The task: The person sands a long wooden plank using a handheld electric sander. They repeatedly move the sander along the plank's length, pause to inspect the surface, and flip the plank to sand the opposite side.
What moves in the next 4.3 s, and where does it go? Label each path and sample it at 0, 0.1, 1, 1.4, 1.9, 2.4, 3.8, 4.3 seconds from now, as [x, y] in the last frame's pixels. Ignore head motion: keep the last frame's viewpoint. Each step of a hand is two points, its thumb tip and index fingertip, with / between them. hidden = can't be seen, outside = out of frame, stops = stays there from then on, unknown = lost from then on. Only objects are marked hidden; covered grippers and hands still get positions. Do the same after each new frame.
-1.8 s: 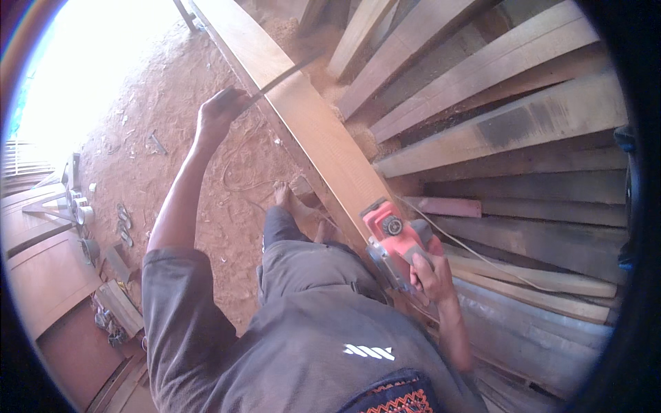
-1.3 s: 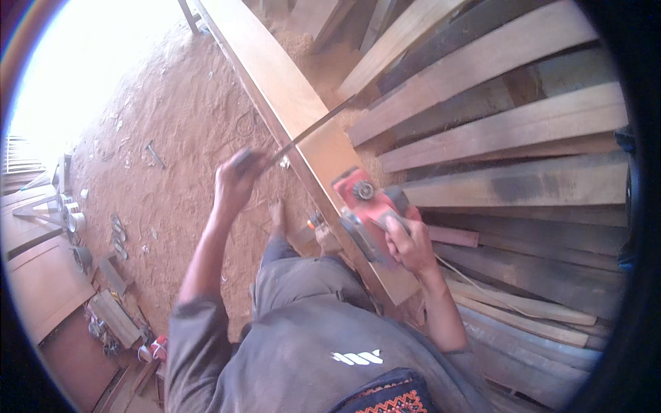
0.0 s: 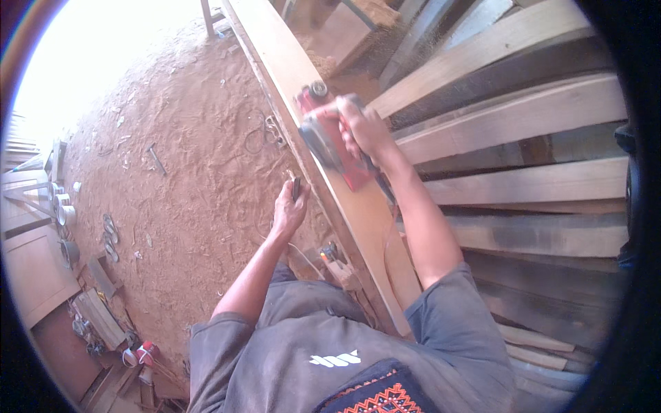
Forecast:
red electric hand planer (sander): [333, 136] [356, 184] [322, 110] [398, 281] [406, 297] [339, 139] [392, 246] [411, 329]
metal try square: [296, 187] [304, 186] [303, 187] [198, 188] [340, 171] [244, 173] [272, 140] [362, 172]
long light wooden plank: [299, 85] [299, 85] [299, 85] [299, 85] [299, 85] [299, 85] [299, 85] [311, 114]
left hand: [307, 187]/[300, 188] [313, 187]/[304, 189] [313, 189]/[303, 191] [162, 187]/[175, 182] [310, 179]/[313, 175] [215, 207]/[218, 199] [316, 205]/[319, 182] [334, 231]/[389, 215]
right hand: [346, 104]/[339, 133] [378, 169]/[364, 185] [331, 77]/[320, 100] [415, 284]/[407, 304] [421, 303]/[414, 320] [351, 114]/[341, 134] [416, 238]/[406, 257] [442, 333]/[421, 329]

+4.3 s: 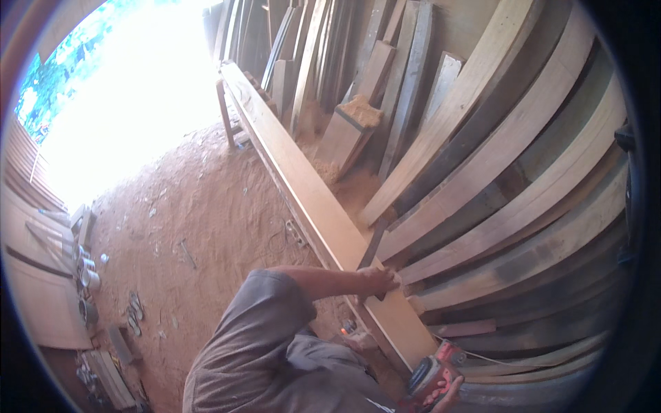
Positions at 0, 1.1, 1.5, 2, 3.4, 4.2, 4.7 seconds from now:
red electric hand planer (sander): [436, 377] [384, 318] [377, 314] [306, 200] [384, 310] [269, 139] [335, 245]
metal try square: [370, 254] [326, 231] [303, 240] [237, 244] [293, 185] [209, 184] [219, 203]
left hand: [353, 307]/[399, 286] [299, 240]/[302, 234] [280, 246]/[284, 239] [212, 265]/[213, 258] [273, 190]/[276, 188] [184, 201]/[186, 199] [198, 217]/[201, 216]
right hand: [468, 372]/[446, 375] [398, 329]/[392, 338] [389, 318]/[391, 334] [308, 173]/[307, 194] [401, 314]/[402, 335] [269, 120]/[267, 136] [351, 245]/[353, 266]

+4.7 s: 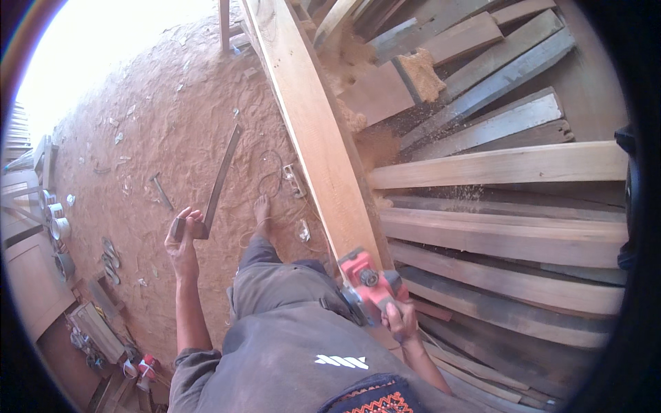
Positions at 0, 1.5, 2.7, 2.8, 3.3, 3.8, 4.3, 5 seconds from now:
red electric hand planer (sander): [371, 288] [337, 172] [291, 48] [303, 85] [377, 293] [319, 126] [313, 103] outside
metal try square: [217, 191] [208, 151] [181, 100] [173, 116] [214, 155] [189, 99] [265, 14] [199, 43]
left hand: [190, 219]/[191, 210] [177, 180]/[178, 171] [149, 131]/[150, 124] [143, 147]/[144, 138] [180, 178]/[181, 169] [155, 125]/[157, 117] [243, 14]/[245, 14] [164, 63]/[166, 60]
right hand: [390, 301]/[385, 317] [357, 161]/[353, 187] [297, 14]/[285, 33] [312, 54]/[300, 73] [395, 307]/[387, 320] [337, 115]/[330, 135] [334, 101]/[324, 123] outside

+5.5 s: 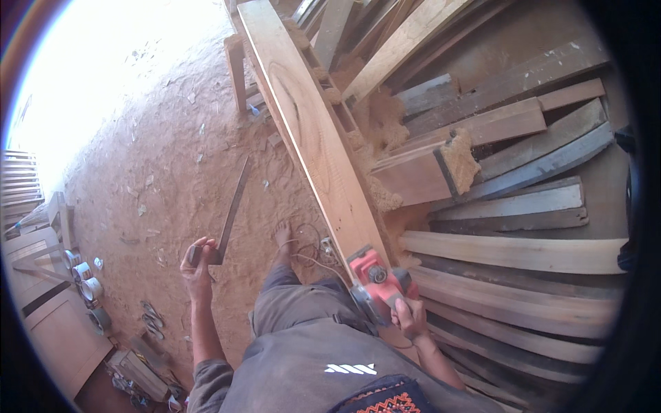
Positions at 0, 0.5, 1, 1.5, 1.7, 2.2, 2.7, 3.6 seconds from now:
red electric hand planer (sander): [380, 287] [338, 168] [409, 363] [397, 323] [365, 256] [389, 331] [396, 348] [423, 361]
metal try square: [230, 219] [237, 232] [374, 281] [332, 282] [266, 282] [275, 304] [289, 324] [300, 340]
left hand: [206, 247]/[205, 239] [213, 274]/[210, 263] [348, 294]/[351, 285] [300, 307]/[299, 296] [243, 308]/[241, 298] [256, 333]/[252, 324] [273, 348]/[269, 339] [285, 363]/[281, 355]
right hand: [400, 297]/[395, 316] [346, 128]/[344, 157] [418, 371]/[413, 376] [410, 329]/[402, 332] [380, 240]/[367, 239] [405, 334]/[397, 336] [413, 351]/[408, 359] [444, 358]/[431, 358]

